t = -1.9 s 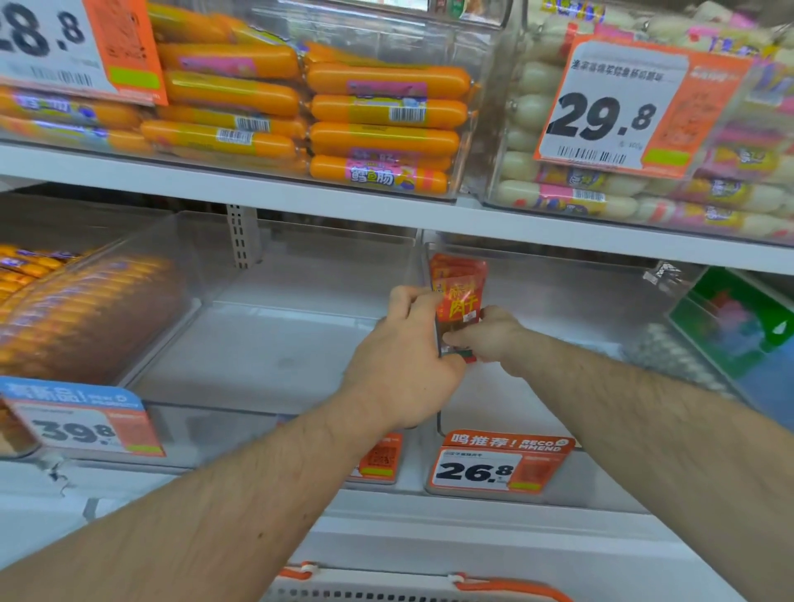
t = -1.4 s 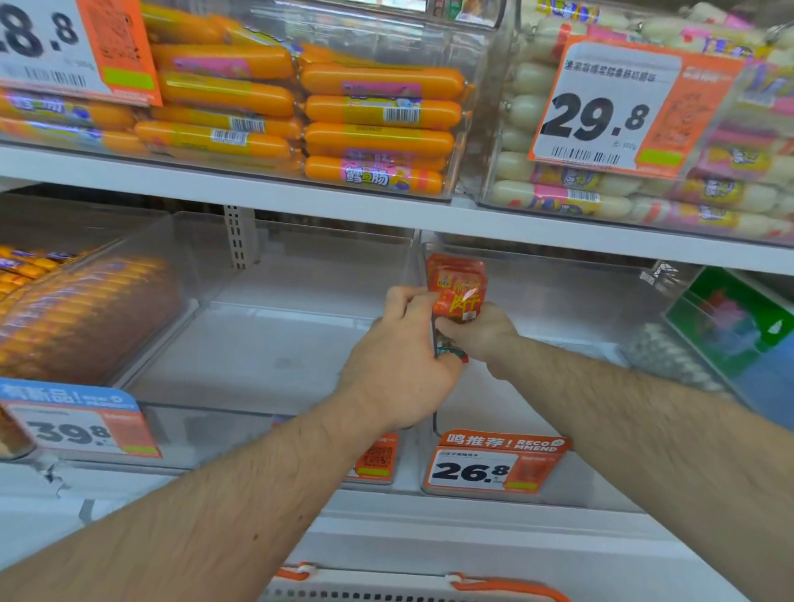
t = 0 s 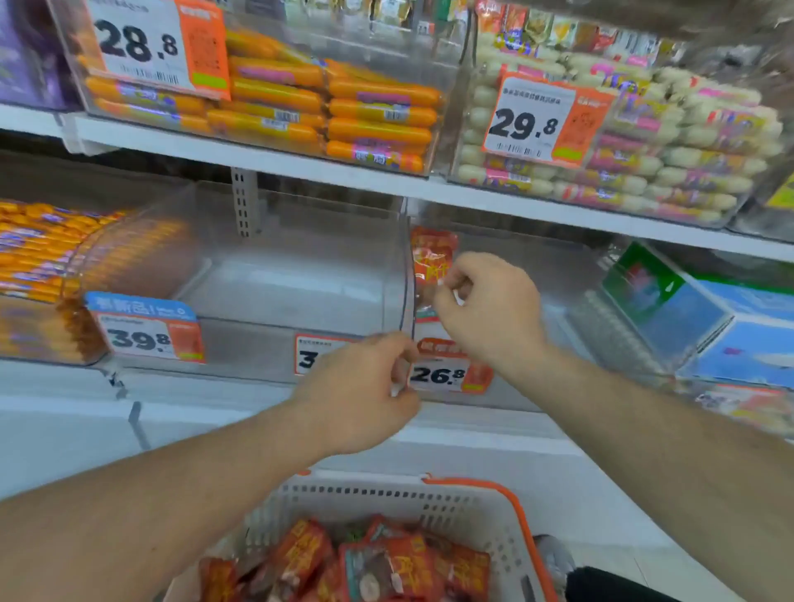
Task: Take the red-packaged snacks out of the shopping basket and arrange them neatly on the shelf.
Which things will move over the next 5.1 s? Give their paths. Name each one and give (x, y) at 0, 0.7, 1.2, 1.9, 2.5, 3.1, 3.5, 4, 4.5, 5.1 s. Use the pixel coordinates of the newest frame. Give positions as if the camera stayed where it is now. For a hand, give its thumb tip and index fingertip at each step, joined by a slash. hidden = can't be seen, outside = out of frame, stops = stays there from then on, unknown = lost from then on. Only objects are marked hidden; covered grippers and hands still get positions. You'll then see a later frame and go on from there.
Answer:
red snack packet: hidden (364, 582) (366, 569) (378, 505) (446, 396) (475, 293) (441, 290) (434, 288) (436, 282) (435, 280)
left hand: (411, 385)/(417, 352) (361, 532)/(374, 500) (357, 529)/(367, 498) (379, 501)/(387, 478) (428, 343)/(419, 359) (433, 302)/(417, 250) (432, 299)/(419, 249) (435, 302)/(427, 249) (428, 299)/(423, 249) (429, 300)/(420, 250)
right hand: (442, 281)/(449, 289) outside/(376, 560) (368, 598)/(405, 553) (385, 452)/(390, 439) (446, 396)/(425, 389) (480, 297)/(490, 299) (442, 292)/(443, 293) (415, 308)/(438, 292) (409, 299)/(428, 281) (412, 299)/(417, 292)

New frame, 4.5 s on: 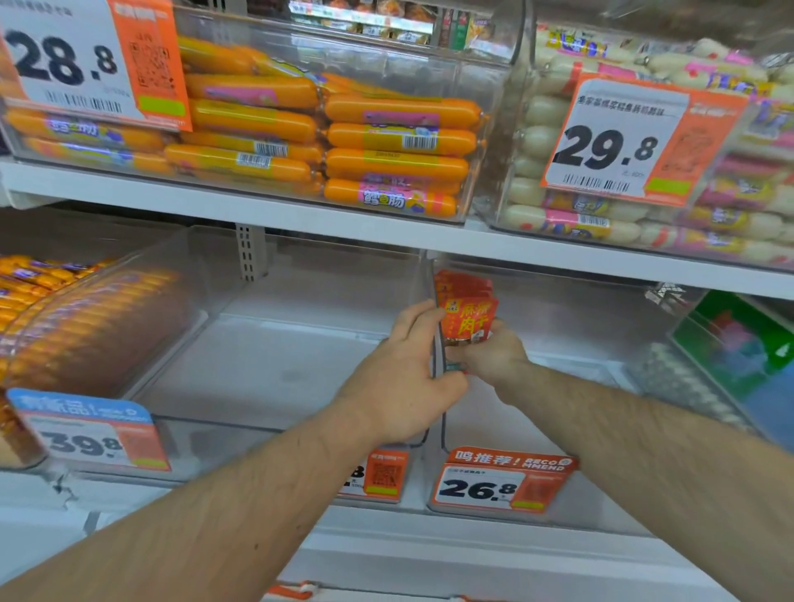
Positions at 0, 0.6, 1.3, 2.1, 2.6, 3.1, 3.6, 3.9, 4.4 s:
red snack packet: hidden hidden hidden hidden outside outside outside (433, 579) (488, 473)
left hand: (463, 368)/(453, 300) (463, 370)/(449, 301) (473, 367)/(448, 299) outside outside outside outside outside (437, 388)/(460, 470)
right hand: (434, 355)/(457, 330) (437, 354)/(444, 343) (448, 355)/(461, 352) outside outside outside outside (442, 568)/(414, 558) (504, 452)/(452, 453)

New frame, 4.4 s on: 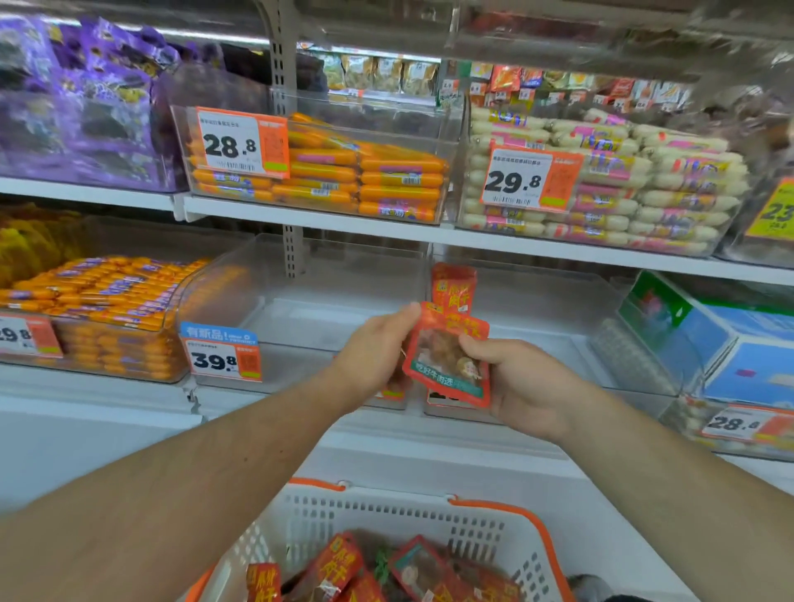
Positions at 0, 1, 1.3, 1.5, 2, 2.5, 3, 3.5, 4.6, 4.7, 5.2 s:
red snack packet: (448, 355) (453, 307) stops
red snack packet: hidden hidden hidden hidden hidden hidden (437, 595) (420, 480) (452, 394) (463, 388) (486, 316)
left hand: (419, 307)/(431, 348) (441, 318)/(446, 284) (442, 318)/(448, 285) (442, 317)/(447, 283) (443, 299)/(441, 274) (390, 519)/(402, 498) (403, 561)/(405, 538) (403, 513)/(399, 504) (442, 405)/(452, 390) (451, 378)/(455, 381) (444, 346)/(437, 289)
right hand: (454, 340)/(429, 344) (455, 313)/(454, 312) (432, 320)/(458, 310) (438, 322)/(447, 325) (480, 291)/(482, 297) (411, 541)/(419, 547) (442, 587)/(442, 575) (452, 470)/(441, 461) (459, 401)/(453, 392) (464, 389)/(450, 385) (487, 321)/(493, 320)

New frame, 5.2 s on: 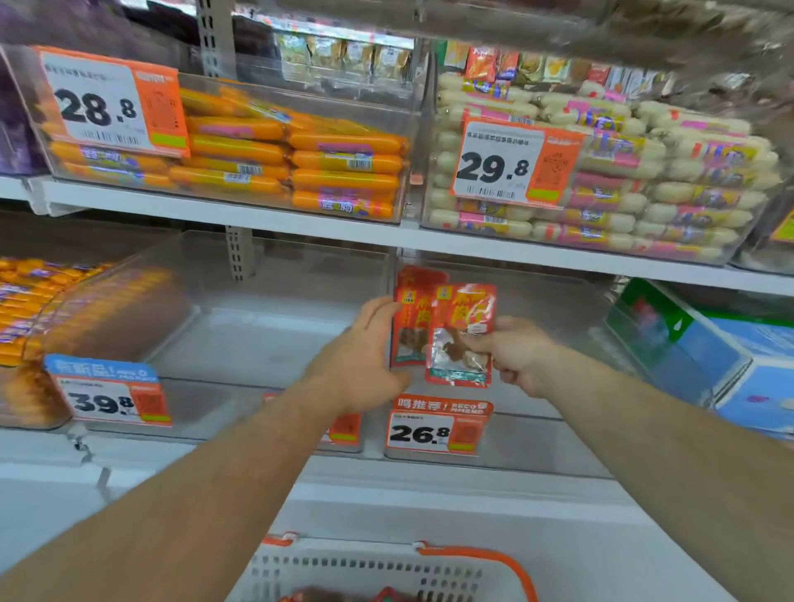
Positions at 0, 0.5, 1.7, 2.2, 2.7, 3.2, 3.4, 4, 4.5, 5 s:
red snack packet: (460, 334) (422, 329) (423, 333) (420, 336) (420, 336) (420, 336) (420, 336) (420, 336) (420, 336) hidden
red snack packet: hidden hidden hidden hidden hidden outside (367, 581) (470, 417) (442, 333) (424, 335)
left hand: (408, 376)/(401, 302) (403, 371)/(400, 298) (415, 361)/(402, 295) (364, 554)/(372, 526) outside outside (345, 569)/(346, 568) (377, 329)/(373, 324) (412, 368)/(396, 300) (412, 362)/(396, 299)
right hand: (462, 339)/(468, 339) (423, 337)/(424, 334) (414, 344)/(432, 344) (367, 529)/(374, 527) outside outside (395, 589)/(392, 563) (468, 403)/(453, 394) (443, 331)/(450, 328) (420, 338)/(436, 332)

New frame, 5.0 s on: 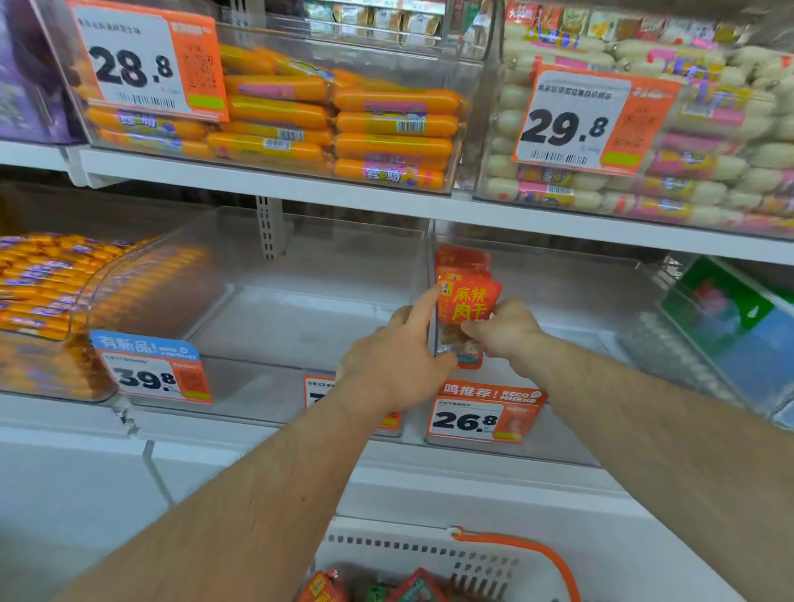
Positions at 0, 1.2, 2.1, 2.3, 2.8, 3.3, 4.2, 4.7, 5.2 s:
red snack packet: hidden hidden outside outside (448, 511) (549, 344) (466, 322) stops
left hand: (457, 347)/(440, 279) (417, 534)/(426, 486) outside (370, 599)/(359, 575) (444, 560)/(441, 548) (460, 334)/(418, 300) (455, 356)/(419, 334) (462, 354)/(421, 336) (435, 442)/(430, 386)
right hand: (460, 321)/(476, 315) (438, 501)/(444, 515) outside (432, 597)/outside (457, 521)/(454, 524) (555, 343)/(573, 346) (464, 326)/(480, 333) (466, 329)/(487, 332) (456, 443)/(452, 442)

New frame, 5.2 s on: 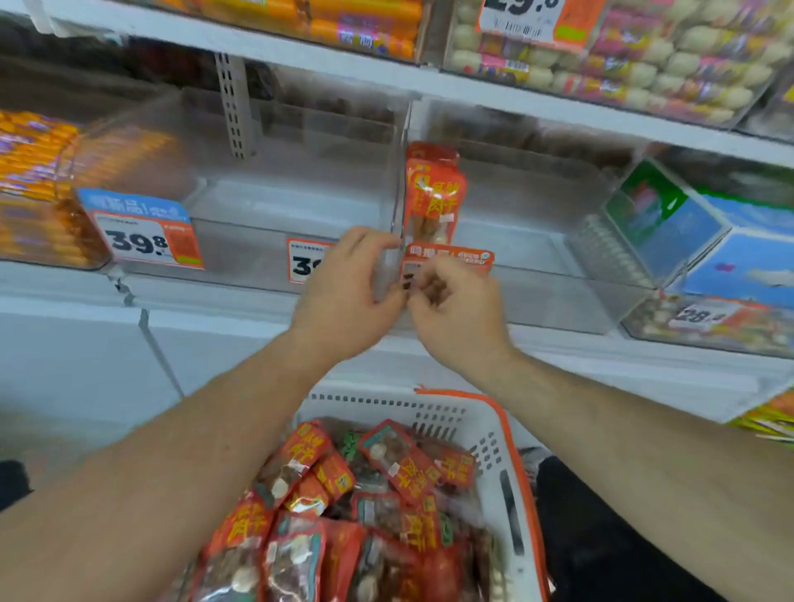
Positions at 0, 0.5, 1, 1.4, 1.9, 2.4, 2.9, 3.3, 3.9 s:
red snack packet: hidden hidden (384, 580) (400, 456) (399, 332) (491, 211) (454, 207) (434, 213) (431, 216)
left hand: (398, 286)/(396, 250) (353, 479)/(363, 466) (360, 486)/(366, 467) (382, 444)/(371, 455) (385, 351)/(390, 344) (398, 203)/(392, 205) (413, 217)/(390, 215) stops
right hand: (415, 290)/(413, 289) (391, 526)/(395, 516) (392, 557)/(396, 544) (382, 416)/(380, 409) (399, 319)/(409, 328) (495, 207)/(501, 218) (451, 209)/(463, 213) (424, 221)/(430, 218) (419, 227)/(431, 234)

